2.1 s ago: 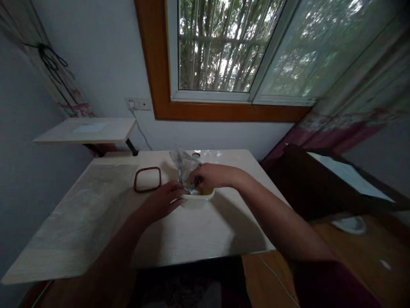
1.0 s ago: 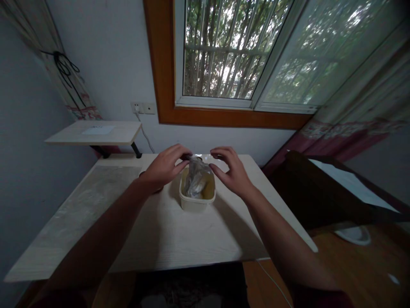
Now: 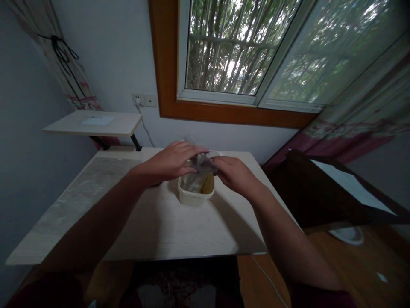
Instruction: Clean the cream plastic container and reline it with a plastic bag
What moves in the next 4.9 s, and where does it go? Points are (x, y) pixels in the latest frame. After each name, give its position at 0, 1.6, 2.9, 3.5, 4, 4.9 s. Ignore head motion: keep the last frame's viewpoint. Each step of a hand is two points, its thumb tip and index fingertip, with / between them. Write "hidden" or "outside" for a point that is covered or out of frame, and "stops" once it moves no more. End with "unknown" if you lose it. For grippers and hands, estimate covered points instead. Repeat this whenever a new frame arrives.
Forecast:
clear plastic bag: (199, 167) (196, 166) (201, 172) (197, 175) (196, 170) (190, 176)
left hand: (198, 171)/(207, 156) (162, 165)/(174, 170) (180, 181)/(181, 187) (172, 192)/(181, 187) (189, 181)/(184, 158) (173, 165)/(173, 161)
right hand: (213, 168)/(206, 169) (214, 173)/(212, 168) (225, 176)/(223, 182) (223, 189)/(215, 183) (214, 177)/(211, 168) (210, 182)/(203, 167)

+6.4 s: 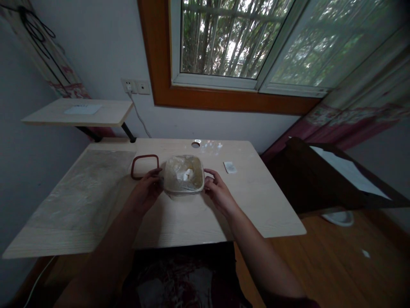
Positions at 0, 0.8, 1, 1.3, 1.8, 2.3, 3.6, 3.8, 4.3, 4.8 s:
left hand: (161, 179)/(160, 169) (162, 176)/(164, 174) (167, 184)/(163, 171) (168, 181)/(168, 178) (165, 187)/(169, 188) (164, 191)/(169, 193) (179, 190)/(182, 186) (178, 183)/(178, 180) (182, 156)/(179, 153) (174, 159)/(172, 163)
right hand: (204, 182)/(205, 171) (208, 185)/(212, 178) (204, 188)/(208, 183) (200, 189)/(200, 186) (201, 193)/(196, 190) (200, 193)/(197, 194) (187, 181)/(183, 181) (187, 173)/(185, 173) (187, 158)/(189, 153) (199, 158)/(200, 159)

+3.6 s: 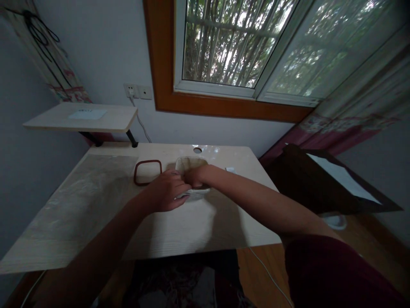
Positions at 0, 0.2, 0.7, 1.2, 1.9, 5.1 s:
clear plastic bag: (193, 181) (193, 182) (193, 177) (193, 178) (196, 178) (189, 169)
left hand: (188, 197)/(190, 193) (188, 191)/(186, 187) (188, 163)/(185, 159) (180, 166)/(178, 169) (184, 180)/(180, 169) (187, 198)/(193, 189)
right hand: (193, 188)/(189, 187) (194, 180)/(191, 179) (193, 164)/(194, 160) (205, 164)/(205, 165) (213, 178)/(213, 173) unknown

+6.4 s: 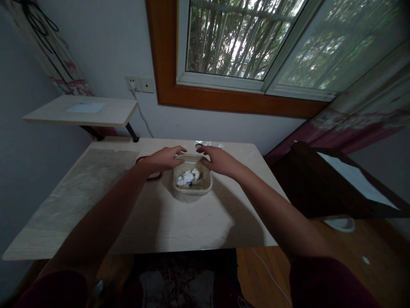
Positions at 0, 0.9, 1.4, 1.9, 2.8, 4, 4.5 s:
cream plastic container: (192, 180) (189, 181) (190, 181) (189, 184) (191, 187) (193, 182) (195, 189)
left hand: (182, 159)/(186, 154) (179, 198)/(177, 193) (178, 198)/(176, 194) (181, 204)/(175, 197) (181, 171)/(177, 168) (183, 165)/(177, 165) (177, 168)/(169, 171)
right hand: (203, 160)/(196, 154) (194, 188)/(200, 190) (193, 193)/(191, 194) unknown

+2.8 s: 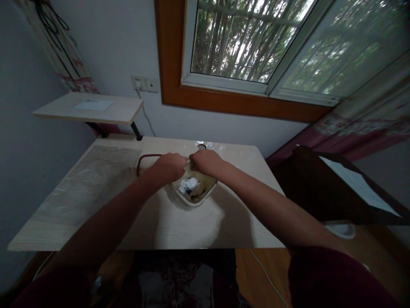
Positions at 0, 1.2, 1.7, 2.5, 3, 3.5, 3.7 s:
cream plastic container: (194, 186) (196, 181) (198, 187) (198, 187) (194, 179) (198, 178) (203, 175)
clear plastic bag: (194, 182) (195, 178) (196, 182) (198, 187) (194, 177) (198, 176) (202, 173)
left hand: (184, 170)/(180, 167) (187, 164)/(180, 164) (181, 166)/(172, 169) (202, 189)/(206, 189) (196, 188)/(201, 182) unknown
right hand: (194, 165)/(194, 162) (207, 163)/(209, 164) (211, 164)/(214, 166) (221, 163)/(215, 161) (211, 196)/(210, 170) (206, 201)/(218, 163) (209, 197)/(225, 160)

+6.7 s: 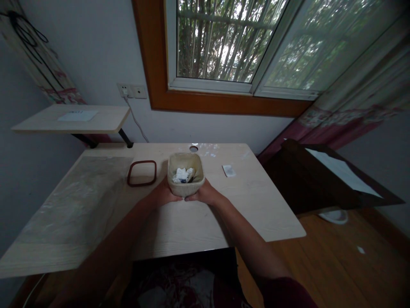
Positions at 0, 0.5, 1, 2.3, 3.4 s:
left hand: (182, 199)/(185, 178) (161, 173)/(163, 158) (182, 160)/(180, 159) (173, 183)/(174, 186) (146, 184)/(147, 183)

